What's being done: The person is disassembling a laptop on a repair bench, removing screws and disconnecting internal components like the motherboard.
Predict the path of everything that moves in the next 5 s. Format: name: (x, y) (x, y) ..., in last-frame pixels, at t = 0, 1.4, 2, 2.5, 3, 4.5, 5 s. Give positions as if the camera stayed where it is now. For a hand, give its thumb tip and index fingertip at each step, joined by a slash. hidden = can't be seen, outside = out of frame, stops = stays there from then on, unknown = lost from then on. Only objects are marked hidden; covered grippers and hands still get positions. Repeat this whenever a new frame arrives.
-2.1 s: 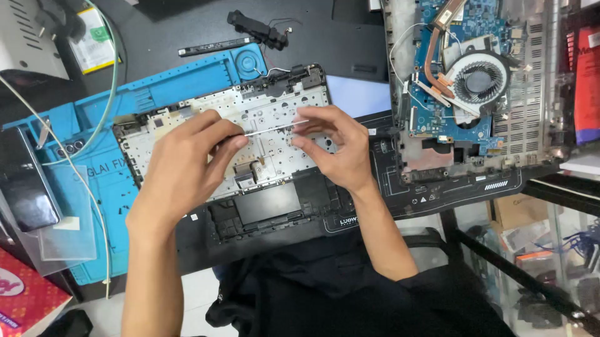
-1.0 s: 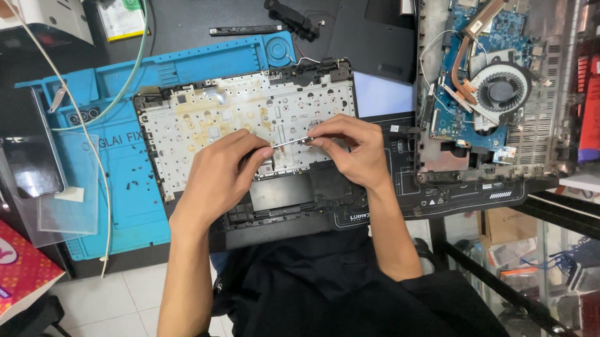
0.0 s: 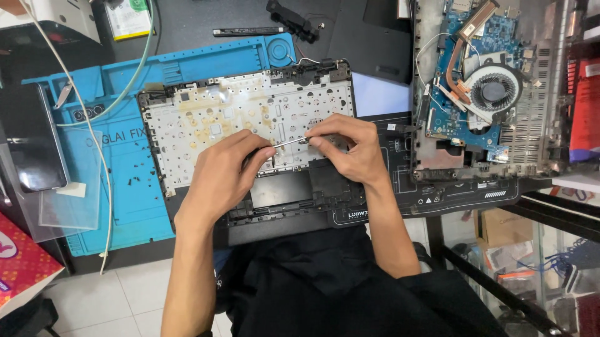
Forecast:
black-handled screwdriver: (277, 145) (281, 143) (277, 145) (255, 153) (254, 155) (118, 165) (118, 170)
left hand: (272, 152)/(267, 150) (279, 151)/(273, 147) (276, 151)/(269, 148) (246, 159)/(250, 146) (244, 163)/(249, 150) (115, 177)/(107, 178) (117, 181)/(107, 181)
right hand: (314, 140)/(312, 133) (320, 128)/(318, 128) (320, 122)/(319, 123) (319, 126)/(324, 121) (316, 128)/(318, 127) (300, 144)/(295, 123) (290, 168)/(283, 143)

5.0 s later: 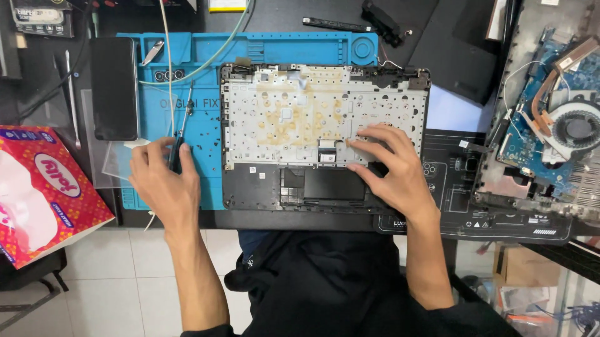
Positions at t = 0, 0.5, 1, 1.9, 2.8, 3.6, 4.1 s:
laptop keyboard case with screen: (322, 137) (321, 138) (319, 140) (320, 140) (324, 141) (331, 149) (336, 168)
left hand: (186, 148)/(177, 146) (290, 207)/(277, 170) (300, 215)/(295, 181) (298, 214)/(290, 183) (303, 216)/(294, 201) (316, 206)/(300, 192) (319, 208)/(301, 197)
right hand: (352, 167)/(353, 143) (416, 154)/(435, 130) (424, 155)/(438, 127) (428, 155)/(433, 132) (460, 161)/(423, 146) (427, 174)/(421, 157) (393, 206)/(457, 185)

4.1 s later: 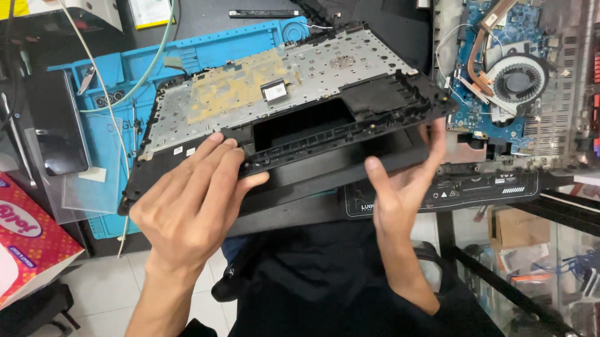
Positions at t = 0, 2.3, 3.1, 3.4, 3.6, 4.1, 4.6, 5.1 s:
laptop keyboard case with screen: (277, 108) (278, 59) (281, 105) (275, 97) (274, 94) (271, 107) (259, 115) (269, 108)
left hand: (263, 163)/(233, 149) outside (263, 186)/(271, 171) (274, 187)/(275, 169) (278, 188)/(275, 169) (249, 203)/(264, 185) (245, 213)/(257, 198) (257, 199)/(257, 186)
right hand: (368, 160)/(437, 116) (314, 165)/(305, 154) (344, 152)/(310, 144) (367, 145)/(312, 133) (381, 148)/(315, 128) (319, 174)/(299, 168) (320, 214)/(308, 209) (325, 217)/(306, 197)

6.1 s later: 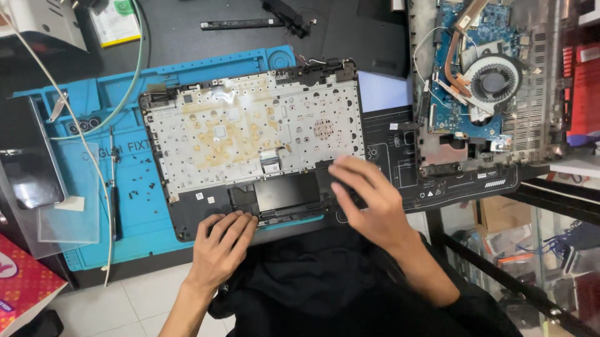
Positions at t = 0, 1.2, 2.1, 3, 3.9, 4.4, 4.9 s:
blue motherboard: (471, 71) (471, 71) (471, 71) (473, 78) (457, 77) (462, 80) (431, 84)
copper heat pipe heatsink: (453, 47) (453, 47) (520, 56) (521, 54) (497, 58) (499, 52) (459, 55)
round cooling fan: (494, 81) (494, 81) (479, 89) (471, 90) (446, 94) (443, 91) (413, 101)
silver touchpad module: (487, 51) (487, 51) (487, 51) (493, 81) (477, 81) (475, 82) (437, 84)
small black speaker with wire: hidden hidden hidden (503, 99) (480, 107) (482, 104) (455, 107)
left hand: (245, 235)/(255, 219) (268, 191)/(264, 187) (280, 174)/(277, 170) (418, 112)/(414, 86) (408, 123)/(393, 94) (412, 124)/(397, 91) (391, 139)/(374, 103)
right hand: (337, 185)/(333, 168) (438, 100)/(494, 57) (478, 102)/(528, 61) (504, 101)/(551, 64) (497, 106)/(527, 73) (499, 108)/(539, 69) (466, 110)/(481, 70)

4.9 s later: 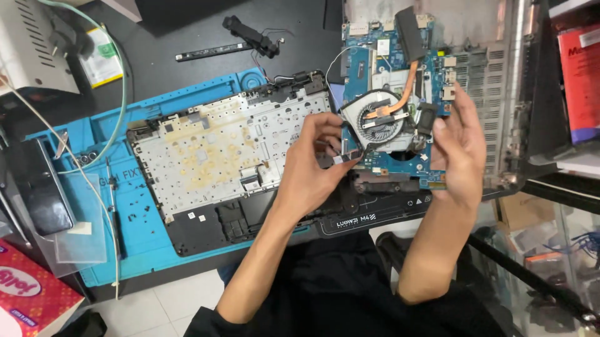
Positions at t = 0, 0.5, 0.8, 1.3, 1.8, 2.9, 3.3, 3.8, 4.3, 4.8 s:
blue motherboard: (394, 101) (392, 107) (396, 110) (376, 110) (276, 117) (210, 146) stops
copper heat pipe heatsink: (412, 75) (377, 81) (373, 87) (347, 98) (252, 112) (186, 146) (184, 143) (182, 142) (184, 136) (174, 133)
round cooling fan: (377, 119) (347, 118) (343, 112) (325, 131) (246, 155) (191, 182) stops
silver touchpad module: (398, 101) (395, 121) (397, 123) (378, 130) (285, 138) (220, 161) (216, 159) (221, 158) stops
small black speaker with wire: (426, 119) (418, 131) (418, 135) (400, 137) (313, 141) (231, 161) (228, 158) (236, 162) (242, 163) (241, 162)
left hand: (357, 158)/(339, 123) (296, 162)/(308, 130) (312, 117)/(314, 95) (330, 106)/(320, 100) (242, 125)/(202, 104) (164, 161)/(152, 142) (164, 162)/(149, 150) (213, 174)/(181, 144) (208, 165)/(187, 140) (197, 155)/(195, 147)
right hand: (434, 124)/(449, 82) (427, 134)/(449, 91) (428, 137)/(451, 95) (411, 137)/(431, 94) (320, 139)/(330, 89) (246, 140)/(241, 113) (234, 144)/(226, 110) (235, 184)/(224, 156) (238, 176)/(237, 157) (231, 174)/(226, 148)

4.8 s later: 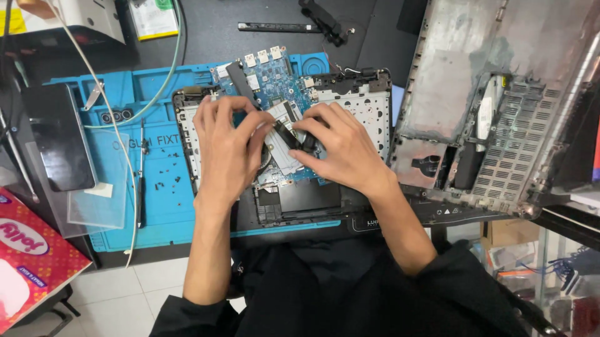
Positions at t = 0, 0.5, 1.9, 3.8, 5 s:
copper heat pipe heatsink: (249, 101) (237, 117) (208, 115) hidden (211, 117)
silver touchpad module: (286, 136) (276, 123) (275, 112) stops
small black speaker with wire: (308, 143) (303, 144) (408, 155) (334, 3) outside
left hand: (267, 128)/(269, 119) (255, 96)/(249, 94) (193, 98)/(196, 102) outside (212, 131)/(211, 137)
right hand: (295, 154)/(298, 127) (310, 157)/(310, 137) (404, 122)/(387, 149) (349, 8)/outside (268, 168)/(258, 122)

